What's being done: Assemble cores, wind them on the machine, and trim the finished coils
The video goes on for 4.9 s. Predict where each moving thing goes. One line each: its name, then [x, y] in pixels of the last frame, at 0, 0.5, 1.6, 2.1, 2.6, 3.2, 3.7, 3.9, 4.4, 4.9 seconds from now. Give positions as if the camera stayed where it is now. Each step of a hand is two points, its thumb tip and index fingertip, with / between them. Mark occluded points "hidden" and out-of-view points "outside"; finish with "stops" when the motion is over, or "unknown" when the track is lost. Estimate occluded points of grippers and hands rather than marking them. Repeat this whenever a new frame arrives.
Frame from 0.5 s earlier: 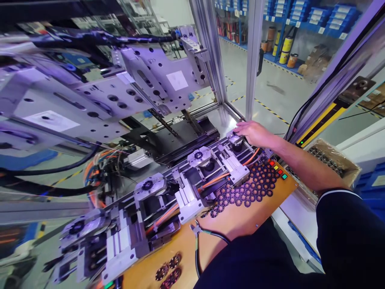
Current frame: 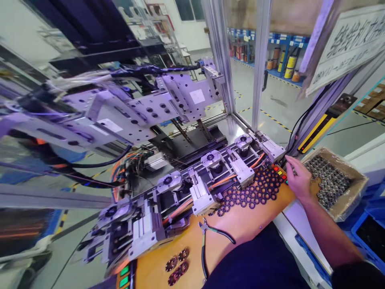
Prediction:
copper-wound stator coil: [174, 278] [174, 278] outside outside outside outside outside outside outside outside
right hand: [287, 165]/[284, 159] [290, 175]/[291, 178] [288, 169]/[290, 172] unknown

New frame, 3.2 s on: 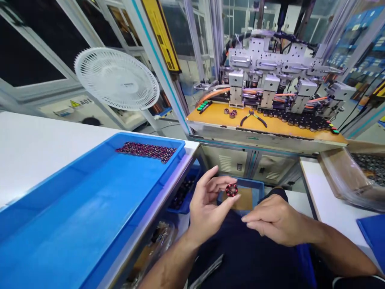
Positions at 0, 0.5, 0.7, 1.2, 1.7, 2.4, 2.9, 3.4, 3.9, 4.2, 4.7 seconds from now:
copper-wound stator coil: [232, 190] [242, 177] [239, 176] [240, 178] [241, 185] [252, 190] [248, 188] [247, 191] [244, 191] [244, 192] [247, 191]
left hand: [236, 194]/[216, 167] [244, 185]/[229, 158] [241, 184]/[228, 156] [242, 185]/[239, 173] [243, 191]/[242, 177] [252, 196]/[255, 183] [250, 194]/[249, 184] [248, 197]/[248, 184] [248, 202]/[248, 185] [249, 201]/[247, 186] [248, 197]/[251, 187]
right hand: [251, 225]/[244, 225] [249, 179]/[253, 185] [249, 178]/[250, 181] [253, 174]/[255, 176] [250, 175]/[255, 183] [247, 179]/[250, 180] [252, 180]/[255, 183] [253, 186]/[254, 192] [252, 189]/[255, 194] [252, 191]/[255, 198] [255, 192]/[252, 186]

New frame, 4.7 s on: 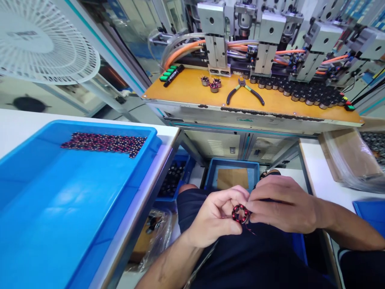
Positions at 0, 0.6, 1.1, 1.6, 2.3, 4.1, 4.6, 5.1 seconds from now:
copper-wound stator coil: [241, 214] [241, 210] [244, 204] [245, 199] [240, 205] [237, 192] [234, 197] [230, 203]
left hand: [241, 236]/[246, 208] [245, 232]/[245, 207] [252, 226]/[245, 194] [242, 214]/[243, 199] [236, 215]/[242, 200] [236, 220]/[231, 194] unknown
right hand: [252, 218]/[248, 212] [252, 211]/[249, 211] [255, 199]/[254, 208] [257, 199]/[253, 203] [254, 211]/[247, 217] unknown

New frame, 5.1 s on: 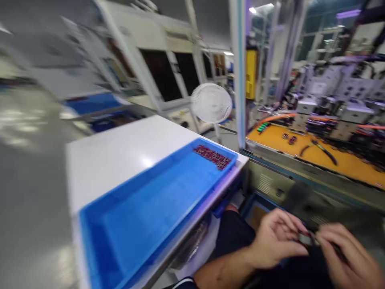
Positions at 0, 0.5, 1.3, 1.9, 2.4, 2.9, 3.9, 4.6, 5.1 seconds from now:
cutting pliers with green-black handles: [316, 148] [316, 148] [316, 148] [316, 148] [316, 148] [316, 148] [312, 145] [330, 178] [306, 267]
copper-wound stator coil: [305, 238] [305, 226] [307, 238] [311, 233] [310, 232] [301, 228] [285, 218] [276, 211] [281, 212]
left hand: [309, 265]/[293, 234] [305, 241]/[298, 229] [305, 250]/[298, 239] [312, 249]/[312, 226] [307, 242]/[313, 230] [300, 237]/[308, 229] [282, 224]/[288, 221] [273, 218]/[277, 214] [278, 219]/[284, 216]

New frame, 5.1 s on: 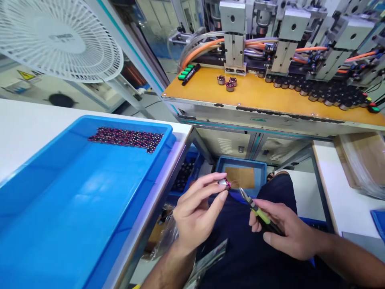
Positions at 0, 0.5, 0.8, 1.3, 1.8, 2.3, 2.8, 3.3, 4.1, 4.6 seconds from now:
cutting pliers with green-black handles: [260, 214] [254, 210] [254, 210] [254, 211] [259, 201] [269, 210] [265, 222] [257, 219] [258, 210] [272, 101]
copper-wound stator coil: [224, 185] [226, 188] [226, 187] [225, 188] [227, 192] [229, 194] [230, 195] [231, 196] [230, 194] [214, 192]
left hand: [224, 193]/[227, 190] [224, 198]/[229, 193] [224, 197]/[228, 194] [224, 197]/[227, 194] [225, 201]/[224, 199] [228, 199]/[228, 193] [227, 204]/[222, 197] [226, 207]/[215, 197] [225, 204]/[214, 193] [212, 194]/[212, 186]
right hand: [265, 238]/[250, 203] [261, 234]/[243, 199] [259, 230]/[242, 198] [258, 228]/[241, 202] [259, 220]/[246, 195] [271, 232]/[258, 202] [275, 248]/[256, 214] [268, 245]/[247, 210] [260, 233]/[249, 216] [275, 121]/[268, 97]

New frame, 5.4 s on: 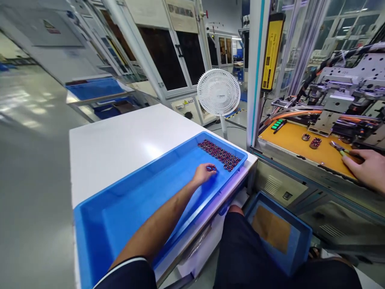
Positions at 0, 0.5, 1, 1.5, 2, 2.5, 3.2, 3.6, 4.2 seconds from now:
cutting pliers with green-black handles: [344, 153] [344, 153] [343, 153] [346, 154] [366, 156] [374, 167] stops
copper-wound stator coil: [211, 169] [219, 163] [222, 164] [225, 165] stops
copper-wound stator coil: [314, 144] [314, 144] [314, 144] [312, 143] [305, 161] [330, 263] [340, 273] [346, 285] outside
left hand: [218, 163]/[217, 160] [224, 162]/[222, 159] [237, 152]/[232, 143] [320, 145]/[312, 132] [316, 168]/[298, 148] [325, 272]/[324, 235] [340, 288]/[333, 240] outside/[344, 265] outside/[352, 284]
right hand: [343, 158]/[349, 154] [344, 156]/[348, 153] [340, 158]/[343, 156] [344, 156]/[348, 152] [357, 160]/[359, 152] outside outside outside outside

